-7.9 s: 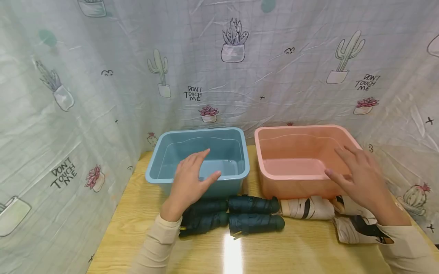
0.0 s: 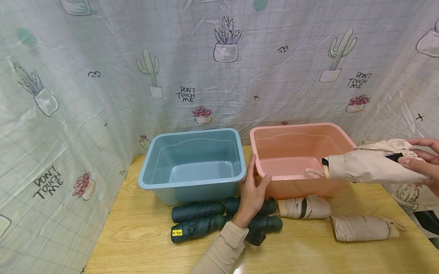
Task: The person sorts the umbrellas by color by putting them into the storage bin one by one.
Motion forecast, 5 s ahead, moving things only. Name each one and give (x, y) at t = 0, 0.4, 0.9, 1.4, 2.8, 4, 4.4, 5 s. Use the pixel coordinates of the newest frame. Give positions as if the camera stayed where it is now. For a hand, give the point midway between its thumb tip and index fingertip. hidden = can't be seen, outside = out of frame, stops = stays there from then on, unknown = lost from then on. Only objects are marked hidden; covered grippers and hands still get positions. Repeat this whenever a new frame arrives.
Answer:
beige folded umbrella with loose fabric: (374, 163) (349, 153) (332, 144) (316, 139) (283, 151) (280, 155) (281, 157) (281, 164)
right hand: (401, 149) (374, 139) (349, 130) (329, 124) (287, 138) (289, 148) (294, 149) (295, 140)

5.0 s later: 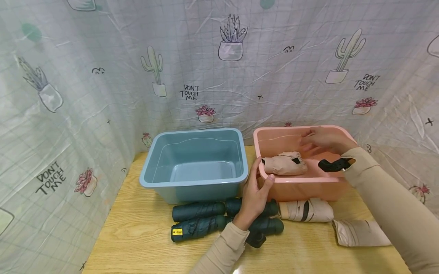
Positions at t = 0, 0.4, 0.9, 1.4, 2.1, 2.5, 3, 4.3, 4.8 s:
beige folded umbrella with black stripe: (307, 211) (307, 211) (307, 211) (307, 211) (307, 211) (307, 211) (306, 212) (309, 209) (318, 208)
right hand: (299, 141) (322, 132) (393, 154) (374, 189) (326, 204) (318, 203) (316, 209) (325, 205) (330, 203)

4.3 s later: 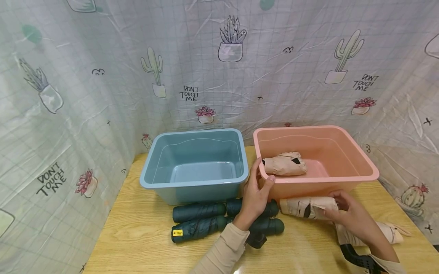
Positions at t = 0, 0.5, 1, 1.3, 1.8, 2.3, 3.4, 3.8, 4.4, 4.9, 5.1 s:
beige folded umbrella with black stripe: (309, 208) (318, 207) (334, 203) (335, 196) (333, 173) (323, 147) (294, 145) (289, 149) (292, 152) stops
right hand: (325, 205) (330, 202) (348, 194) (353, 187) (353, 163) (343, 137) (301, 134) (298, 139) (305, 143) (314, 135) (320, 133)

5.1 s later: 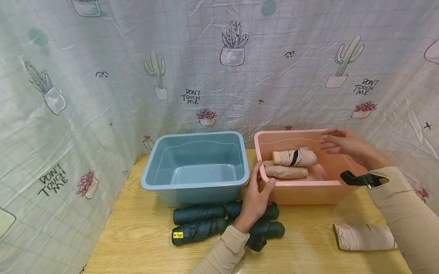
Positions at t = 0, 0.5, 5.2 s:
beige folded umbrella with wrist loop: (366, 237) (366, 237) (365, 219)
right hand: (321, 136) (377, 154) (398, 206)

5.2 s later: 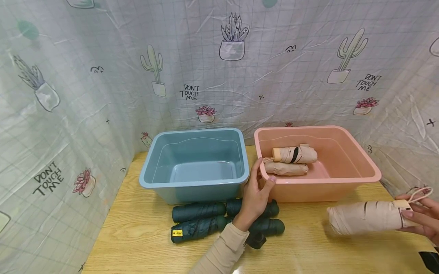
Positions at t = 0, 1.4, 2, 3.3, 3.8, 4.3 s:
beige folded umbrella with wrist loop: (368, 218) (334, 145) (305, 139) (292, 146) (293, 149) (294, 150)
right hand: (401, 205) (360, 127) (324, 122) (306, 135) (311, 143) (323, 135)

